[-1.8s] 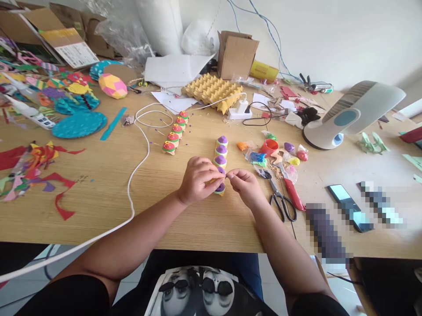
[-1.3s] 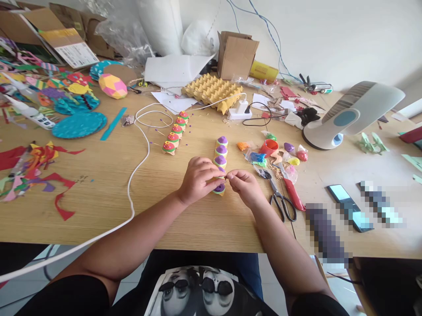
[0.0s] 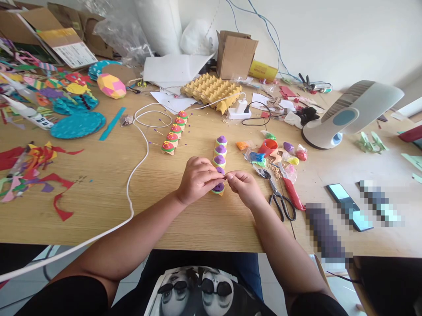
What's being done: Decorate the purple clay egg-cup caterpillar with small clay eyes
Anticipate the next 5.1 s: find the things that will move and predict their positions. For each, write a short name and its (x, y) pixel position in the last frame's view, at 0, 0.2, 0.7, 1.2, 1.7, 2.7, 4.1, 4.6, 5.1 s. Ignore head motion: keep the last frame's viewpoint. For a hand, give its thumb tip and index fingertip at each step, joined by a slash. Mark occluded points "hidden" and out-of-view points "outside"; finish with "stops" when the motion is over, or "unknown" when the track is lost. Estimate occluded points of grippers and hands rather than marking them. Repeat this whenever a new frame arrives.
right hand: (227, 173)/(226, 182) (228, 173)/(224, 179) (226, 176)/(225, 179) (223, 178)/(224, 181) (226, 174)/(229, 185) (227, 173)/(222, 181) (229, 172)/(230, 175) stops

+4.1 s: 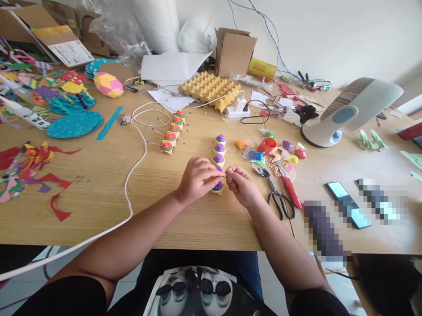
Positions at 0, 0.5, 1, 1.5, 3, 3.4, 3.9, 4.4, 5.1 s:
left hand: (223, 175)/(224, 176) (222, 176)/(225, 174) (219, 172)/(222, 171) (222, 173)/(219, 174) (214, 170)/(222, 162) (213, 167)/(218, 158) (217, 168)/(221, 161) stops
right hand: (227, 171)/(228, 174) (229, 170)/(230, 173) (228, 170)/(228, 174) (230, 170)/(230, 174) (240, 165)/(239, 171) (238, 164)/(237, 170) (232, 165)/(231, 172) (229, 169)/(227, 170) (232, 166)/(229, 174)

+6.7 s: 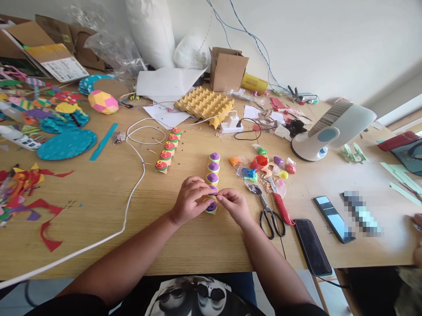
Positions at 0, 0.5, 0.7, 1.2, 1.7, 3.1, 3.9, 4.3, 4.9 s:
left hand: (214, 197)/(216, 191) (212, 196)/(215, 196) (213, 197)/(215, 194) (213, 196)/(214, 197) (213, 196)/(213, 196) (205, 191)/(207, 189) stops

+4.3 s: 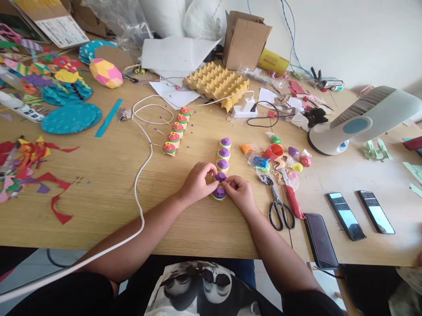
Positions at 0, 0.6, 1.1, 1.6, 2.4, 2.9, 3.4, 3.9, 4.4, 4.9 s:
right hand: (222, 183)/(223, 186) (223, 182)/(225, 185) (230, 179)/(229, 179) (225, 181)/(226, 180) (225, 181)/(226, 180) (230, 179)/(232, 177) (228, 180)/(228, 178) stops

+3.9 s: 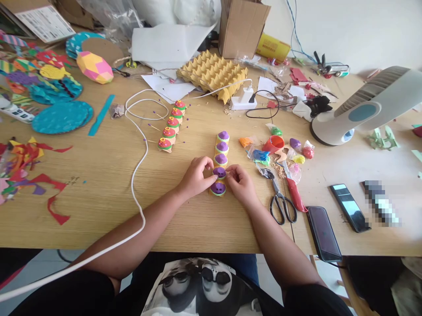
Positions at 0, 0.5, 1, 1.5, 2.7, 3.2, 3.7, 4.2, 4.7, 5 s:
blue clay sculpting tool: hidden hidden hidden hidden (245, 149) (245, 172) (240, 174) stops
left hand: (215, 175)/(211, 170) (215, 174)/(212, 170) (214, 174)/(211, 170) (211, 163)/(212, 165) stops
right hand: (227, 176)/(225, 173) (227, 175)/(226, 172) (228, 175)/(227, 172) (275, 165)/(274, 161) (244, 162)/(245, 161) (230, 174)/(234, 175) (225, 177)/(229, 178) (224, 176)/(227, 177) (224, 176)/(228, 176) (227, 172)/(229, 178)

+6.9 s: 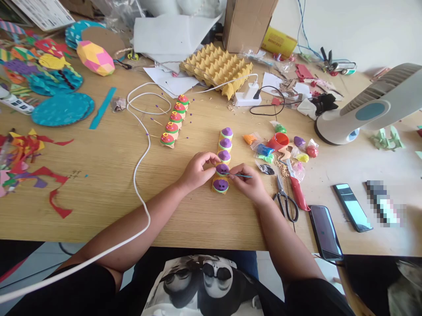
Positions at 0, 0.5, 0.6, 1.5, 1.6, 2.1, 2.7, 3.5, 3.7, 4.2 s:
blue clay sculpting tool: (241, 176) (243, 174) (243, 174) (243, 172) (243, 173) (243, 173) (243, 174) (248, 168) (248, 168) (246, 172)
right hand: (230, 175)/(232, 176) (231, 173)/(234, 175) (231, 173)/(234, 175) (232, 173)/(236, 175) (232, 173)/(236, 174) (231, 173)/(235, 174) (230, 174)/(234, 176) (239, 167)/(241, 169) (245, 166)/(243, 165) (253, 169)/(254, 158)

